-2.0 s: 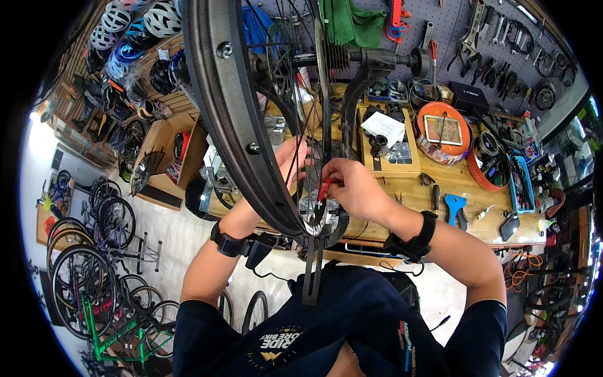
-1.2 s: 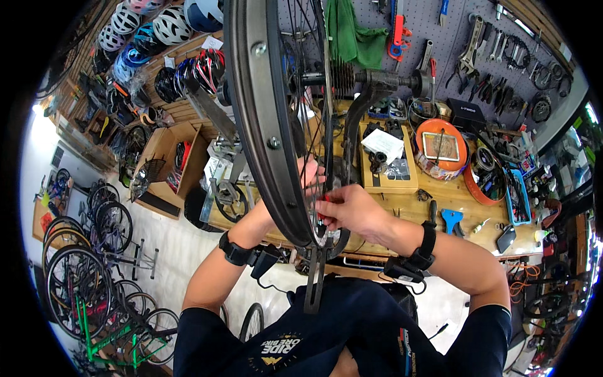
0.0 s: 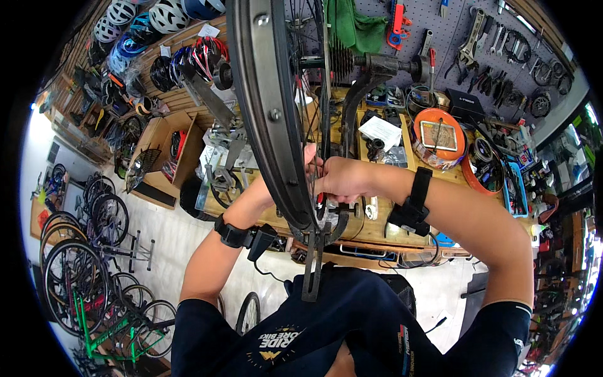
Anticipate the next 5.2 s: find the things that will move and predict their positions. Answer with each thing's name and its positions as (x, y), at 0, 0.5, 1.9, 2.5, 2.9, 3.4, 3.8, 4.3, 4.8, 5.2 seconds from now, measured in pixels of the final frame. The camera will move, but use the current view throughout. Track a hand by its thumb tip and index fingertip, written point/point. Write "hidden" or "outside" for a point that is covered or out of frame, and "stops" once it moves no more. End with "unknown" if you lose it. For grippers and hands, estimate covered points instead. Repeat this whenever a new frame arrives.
red spoke wrench: (320, 199) (318, 189) (318, 185) (319, 192) (317, 194) (324, 183) stops
black spoked bicycle wheel: (283, 113) (275, 106) (272, 112) (275, 108) (283, 107) (289, 111) (292, 110) (314, 108) (297, 116) (280, 114)
left hand: (313, 145)/(319, 155) (308, 177)/(310, 177) (337, 189)/(319, 188) (316, 186)/(341, 182) (321, 194)/(332, 190) (338, 188)/(330, 188) (337, 187)/(324, 182) (335, 184)/(332, 174) (327, 187)/(333, 187) (338, 189)/(324, 186)
right hand: (311, 192)/(325, 196) (315, 191)/(330, 200) (323, 152)/(324, 156) (322, 159)/(323, 163) (323, 160)/(324, 164) (324, 153)/(329, 156) (325, 152)/(330, 154) (326, 152)/(332, 153) (324, 157)/(327, 161) (330, 171)/(334, 173)

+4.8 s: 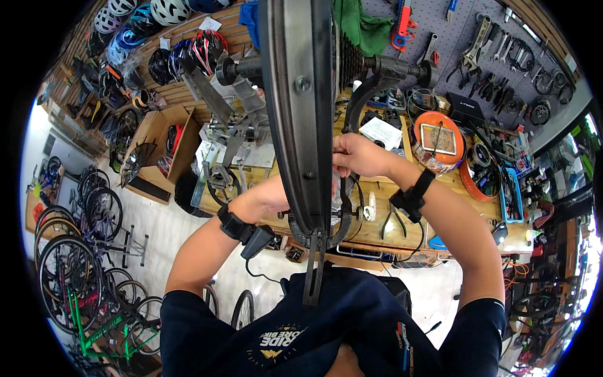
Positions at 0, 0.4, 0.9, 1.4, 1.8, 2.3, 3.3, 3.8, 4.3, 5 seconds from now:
red spoke wrench: (326, 181) (326, 180) (330, 166) (331, 184) (328, 188) (321, 186) (325, 188) (324, 186) (326, 195) (324, 186)
black spoked bicycle wheel: (301, 115) (284, 112) (274, 104) (264, 108) (266, 112) (265, 108) (281, 102) (289, 96) (296, 101) (278, 104)
left hand: (333, 190)/(338, 190) (342, 191)/(326, 187) (320, 141)/(331, 142) (323, 152)/(324, 151) (324, 156)/(325, 144) (323, 157)/(321, 141) (335, 192)/(332, 188) (336, 192)/(330, 185) (320, 198)/(335, 186) (341, 188)/(317, 193)
right hand: (328, 158)/(329, 162) (333, 173)/(336, 175) (331, 168)/(335, 168) (335, 183)/(330, 179) (325, 185)/(329, 184) (309, 192)/(321, 179) (334, 204)/(331, 182) (318, 142)/(318, 147) (315, 139)/(313, 148) (317, 146)/(328, 155)

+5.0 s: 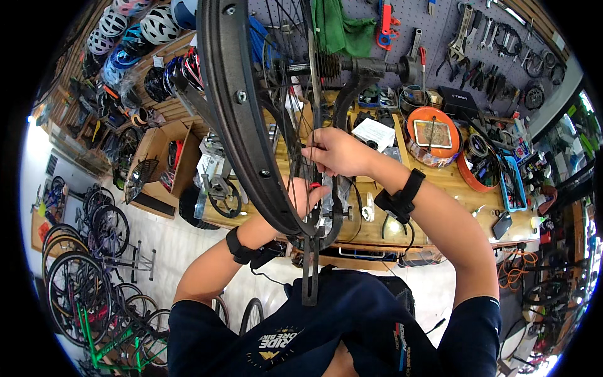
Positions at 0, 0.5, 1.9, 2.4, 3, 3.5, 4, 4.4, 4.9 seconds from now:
black spoked bicycle wheel: (264, 115) (261, 115) (261, 117) (265, 119) (258, 118) (255, 115) (253, 111) (245, 118) (244, 120)
left hand: (330, 190)/(308, 196) (305, 188)/(322, 188) (303, 189)/(321, 184) (329, 191)/(311, 194) (318, 195)/(315, 186) (311, 166)/(314, 160) (307, 159)/(316, 156) (306, 164)/(314, 156) (302, 164)/(313, 154)
right hand: (304, 152)/(315, 159) (298, 147)/(310, 156) (299, 146)/(308, 155) (299, 150)/(315, 157) (315, 189)/(322, 189) (321, 195)/(326, 189) (324, 185)/(322, 186) (310, 199)/(304, 194) (307, 203)/(300, 202)

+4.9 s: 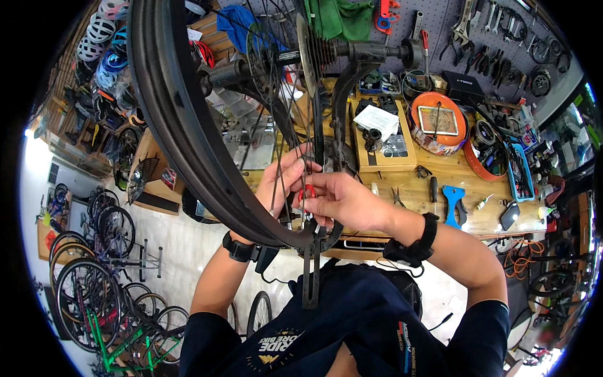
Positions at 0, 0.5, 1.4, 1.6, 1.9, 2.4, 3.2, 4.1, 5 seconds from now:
red spoke wrench: (306, 197) (305, 189) (321, 179) (318, 183) (319, 184) (315, 185) (310, 187) (309, 189) (334, 157)
black spoked bicycle wheel: (233, 117) (242, 118) (236, 114) (239, 119) (237, 120) (244, 119) (251, 116) (243, 119) (239, 114)
left hand: (298, 161)/(310, 148) (298, 161)/(309, 149) (296, 160)/(305, 166) (297, 160)/(306, 166) (296, 161)/(304, 165) stops
right hand: (303, 204)/(296, 203) (289, 201)/(308, 186) (326, 177)/(318, 172) (323, 180)/(314, 175) (325, 182)/(315, 177) (303, 192)/(308, 191) (306, 195)/(309, 198) (310, 191)/(308, 195) (325, 166)/(329, 171)

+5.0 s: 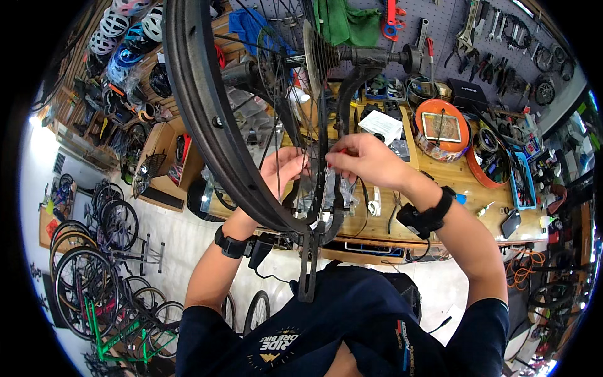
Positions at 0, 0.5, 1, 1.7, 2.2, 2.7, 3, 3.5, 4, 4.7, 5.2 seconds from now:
red spoke wrench: (337, 156) (323, 184) (318, 185) (314, 188) (314, 184) (315, 182) (318, 178) (341, 156) (332, 181) (314, 193) (311, 191)
black spoked bicycle wheel: (250, 111) (251, 110) (253, 114) (256, 108) (254, 113) (259, 113) (262, 108) (259, 110) (250, 115) stops
left hand: (301, 155)/(309, 158) (304, 157)/(310, 156) (306, 160)/(312, 153) (308, 171)/(307, 167) (327, 189)/(316, 186) (321, 187)/(309, 177) (281, 138)/(298, 130) (301, 143)/(303, 132) (316, 157)/(313, 144) stops
right hand: (328, 164)/(333, 169) (315, 192)/(315, 192) (311, 196)/(317, 194) (318, 202)/(328, 188) (336, 189)/(340, 179) (320, 187)/(325, 185) (322, 180)/(327, 182) (346, 155)/(339, 152) (334, 178)/(329, 175) (304, 189)/(311, 195) (298, 201)/(304, 194)

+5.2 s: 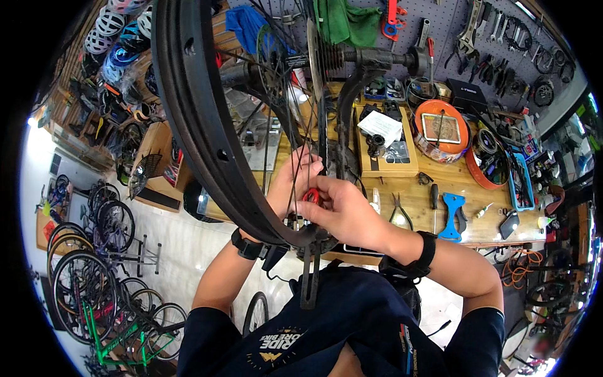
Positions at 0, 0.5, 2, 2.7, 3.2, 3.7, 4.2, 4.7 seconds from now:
red spoke wrench: (311, 198) (312, 198) (317, 188) hidden hidden hidden (315, 186) (316, 190)
black spoked bicycle wheel: (243, 117) (253, 117) (251, 120) (253, 118) (260, 118) (262, 121) stops
left hand: (317, 163)/(313, 150) (314, 163)/(311, 147) (303, 162)/(312, 153) (316, 169)/(311, 154) stops
right hand: (298, 209)/(304, 201) (303, 208)/(299, 202) (303, 202)/(321, 194) (305, 197)/(317, 194) (305, 190)/(311, 185) (304, 192)/(310, 189) (303, 197)/(302, 182) (312, 201)/(317, 201)

